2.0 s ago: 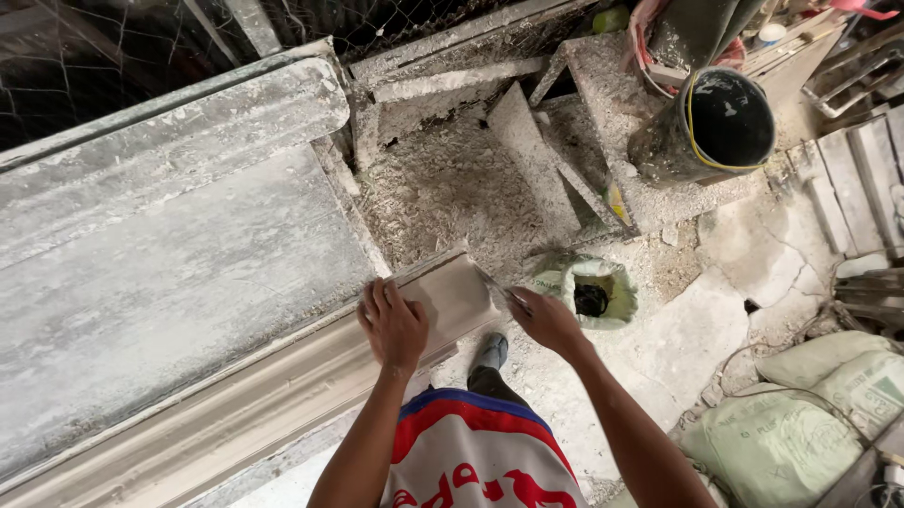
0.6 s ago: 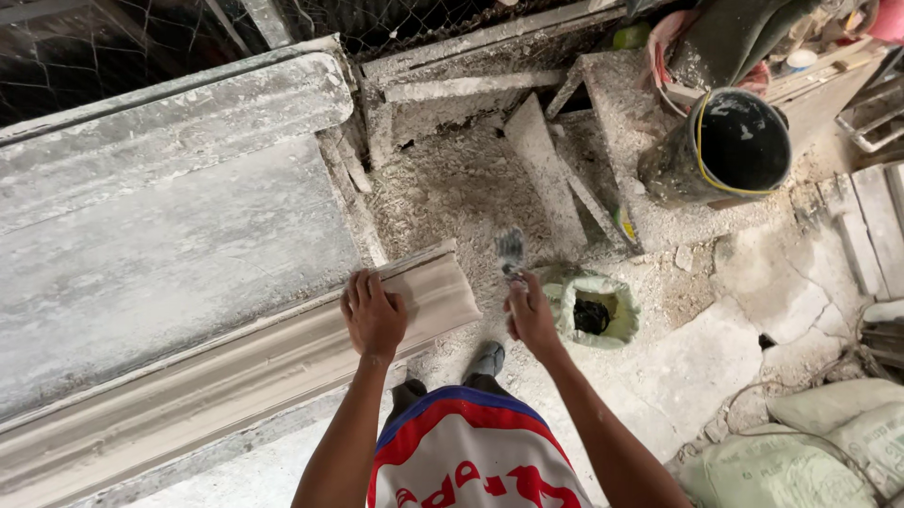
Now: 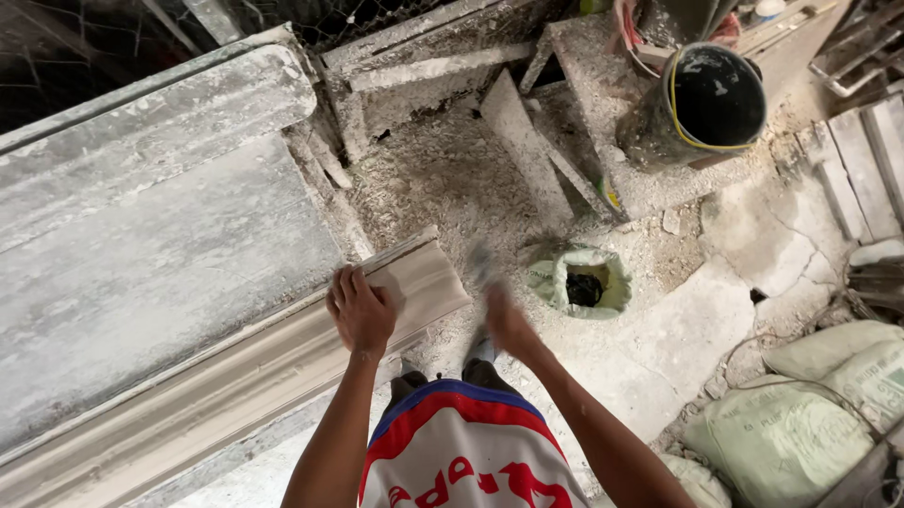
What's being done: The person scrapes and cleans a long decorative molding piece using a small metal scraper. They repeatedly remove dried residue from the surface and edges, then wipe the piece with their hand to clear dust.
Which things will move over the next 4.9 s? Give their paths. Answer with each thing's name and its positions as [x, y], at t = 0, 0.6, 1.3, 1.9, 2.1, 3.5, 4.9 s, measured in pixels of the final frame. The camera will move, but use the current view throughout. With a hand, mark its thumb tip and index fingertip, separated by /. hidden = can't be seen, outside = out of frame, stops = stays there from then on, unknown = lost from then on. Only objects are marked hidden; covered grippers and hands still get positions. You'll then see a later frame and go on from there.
small metal scraper: [486, 278] [498, 270] [517, 275] [528, 304] [518, 313] [485, 273] [448, 215]
right hand: [485, 291]/[479, 284] [496, 302]/[505, 281] [498, 311]/[503, 308] [537, 322]/[532, 303] [521, 325]/[514, 308] [505, 283]/[499, 269] [471, 246]/[461, 222]

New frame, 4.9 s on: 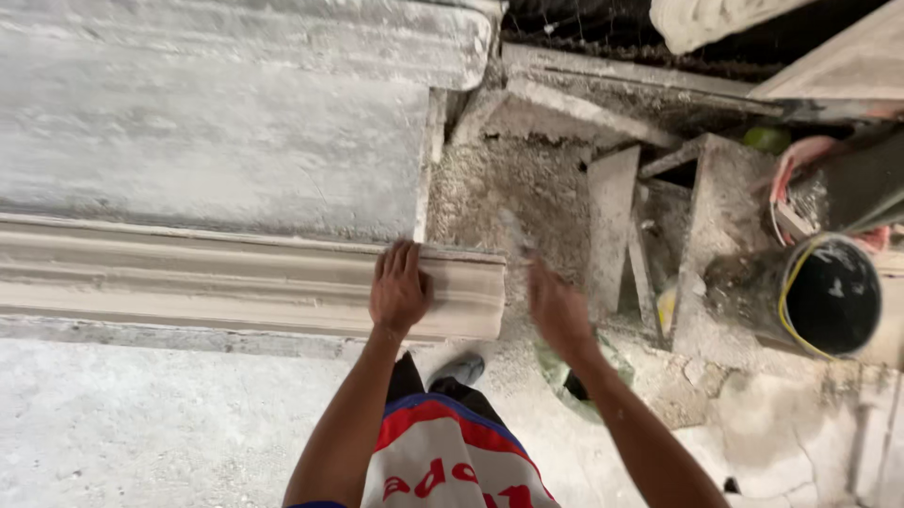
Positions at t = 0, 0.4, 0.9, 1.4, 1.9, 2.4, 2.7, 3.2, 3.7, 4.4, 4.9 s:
small metal scraper: [525, 247] [557, 256] [303, 322] outside outside outside outside outside outside outside outside
left hand: [425, 277]/[416, 250] [429, 283]/[417, 254] [274, 370]/[286, 352] outside/[4, 483] outside outside outside outside outside outside outside
right hand: [530, 286]/[532, 260] [552, 285]/[563, 257] [300, 361]/[311, 314] outside outside outside outside outside outside outside outside

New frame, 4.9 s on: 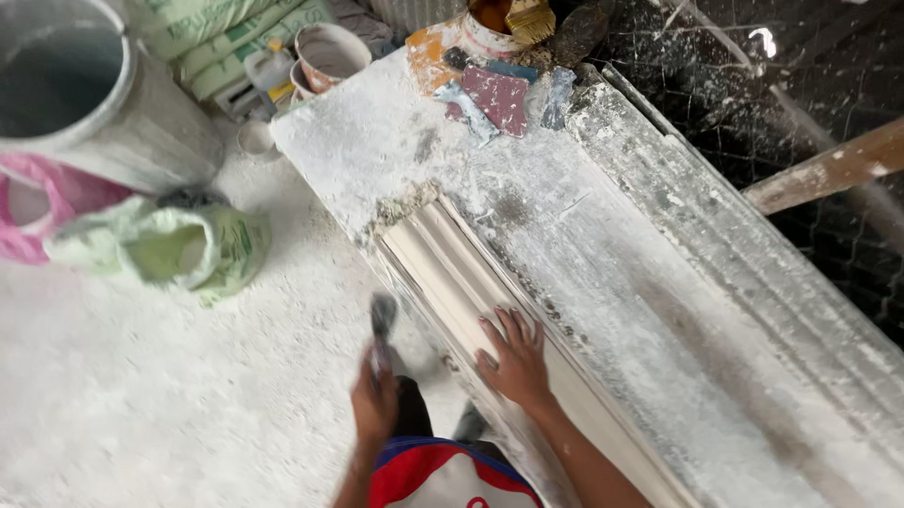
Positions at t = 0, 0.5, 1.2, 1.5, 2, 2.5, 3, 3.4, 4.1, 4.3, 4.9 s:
small metal scraper: [381, 336] [374, 298] [371, 257] [391, 288] [384, 288] [396, 313] [435, 366] [436, 370] [474, 442] [435, 382] [501, 461]
left hand: [386, 364]/[374, 344] [341, 303]/[361, 303] [343, 256]/[361, 265] [357, 273]/[376, 283] [364, 290]/[383, 298] [367, 314]/[392, 324] [398, 355]/[423, 364] [398, 367]/[423, 372] [448, 442]/[464, 443] [401, 374]/[431, 383] [482, 464]/[502, 471]
right hand: [480, 356]/[484, 322] [465, 373]/[487, 343] [507, 486]/outside [503, 482]/outside [501, 481]/outside [501, 482]/outside [497, 480]/outside [497, 485]/outside [492, 486]/outside [494, 484]/outside outside

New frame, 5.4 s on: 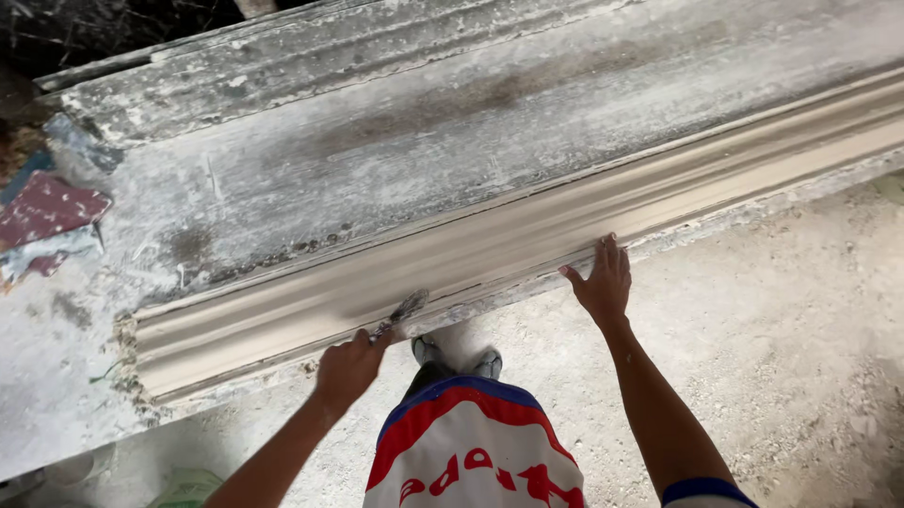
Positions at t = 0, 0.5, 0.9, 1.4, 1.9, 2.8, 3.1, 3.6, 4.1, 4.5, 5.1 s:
small metal scraper: [394, 319] [433, 321] [488, 297] [589, 262] [600, 262] [577, 271] [690, 229] [654, 242] [753, 216] [764, 199] [760, 203]
left hand: [390, 346]/[402, 327] [421, 352]/[436, 329] [473, 322]/[482, 308] [574, 287]/[582, 273] [590, 284]/[596, 269] [562, 298]/[573, 281] [685, 249]/[686, 241] [649, 266]/[652, 253] [752, 240]/[752, 225] [750, 231]/[762, 213] [755, 226]/[764, 216]
right hand: [563, 272]/[605, 241] [556, 281]/[597, 250] [557, 283]/[594, 252] [620, 271]/[645, 240] [695, 233]/[733, 201] [704, 247]/[735, 210] [703, 247]/[747, 199] [826, 189]/[866, 147] [833, 188]/[873, 147] [829, 193]/[872, 153] [868, 191]/[902, 150]

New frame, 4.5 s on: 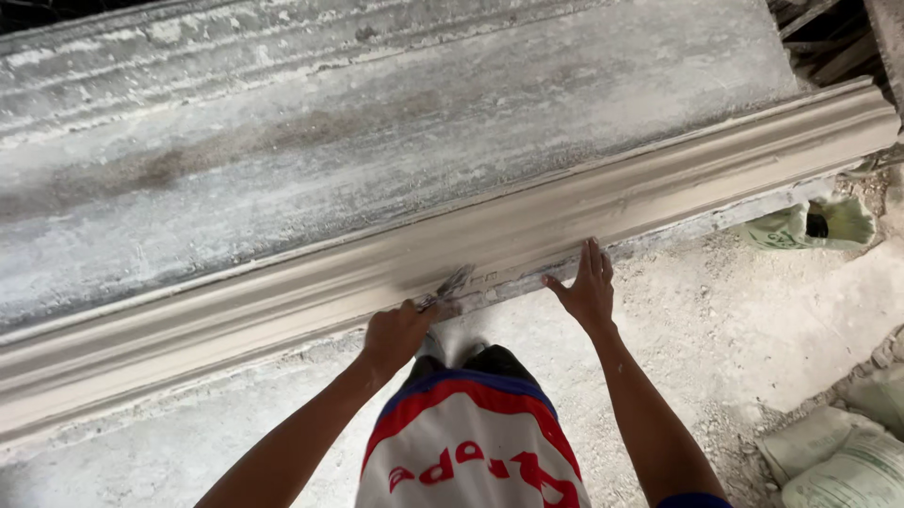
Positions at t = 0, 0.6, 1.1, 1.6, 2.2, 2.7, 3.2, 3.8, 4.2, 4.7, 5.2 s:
small metal scraper: [439, 294] [456, 293] [539, 273] [580, 263] [564, 263] [683, 236] [710, 223] [711, 224] [760, 211] [841, 192] [864, 181]
left hand: [417, 328]/[436, 309] [444, 318]/[460, 307] [530, 298]/[536, 285] [570, 290]/[575, 276] [562, 289]/[563, 274] [675, 253]/[678, 241] [704, 249]/[705, 240] [714, 245]/[713, 235] [765, 228]/[760, 220] [835, 213]/[834, 205] [864, 200]/[855, 196]
right hand: [541, 285]/[586, 247] [576, 286]/[612, 248] [665, 243]/[701, 209] [669, 245]/[706, 212] [667, 250]/[704, 219] [759, 228]/[779, 201] [795, 212]/[822, 182] [817, 200]/[850, 176] [808, 198]/[848, 182] [817, 208]/[828, 194] [850, 192]/[877, 172]

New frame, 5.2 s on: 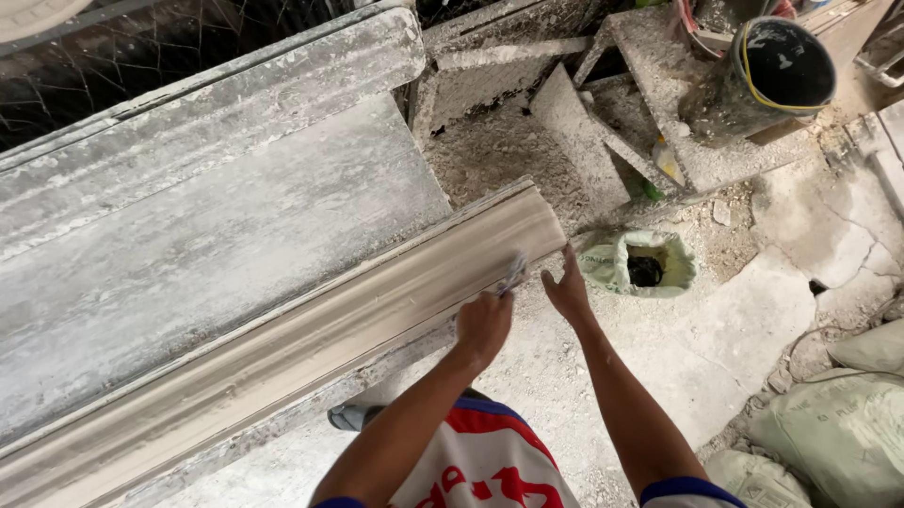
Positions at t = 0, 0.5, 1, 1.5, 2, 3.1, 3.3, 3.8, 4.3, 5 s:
small metal scraper: [507, 282] [536, 264] [529, 271] [333, 380] outside outside outside outside outside outside
left hand: [505, 306]/[504, 298] [529, 293]/[523, 296] [544, 295]/[541, 296] [340, 408]/[320, 376] outside outside outside outside outside outside
right hand: [540, 274]/[567, 244] [545, 275]/[562, 253] [558, 294]/[575, 280] [528, 286]/[536, 270] [226, 435]/[214, 402] outside outside outside outside outside

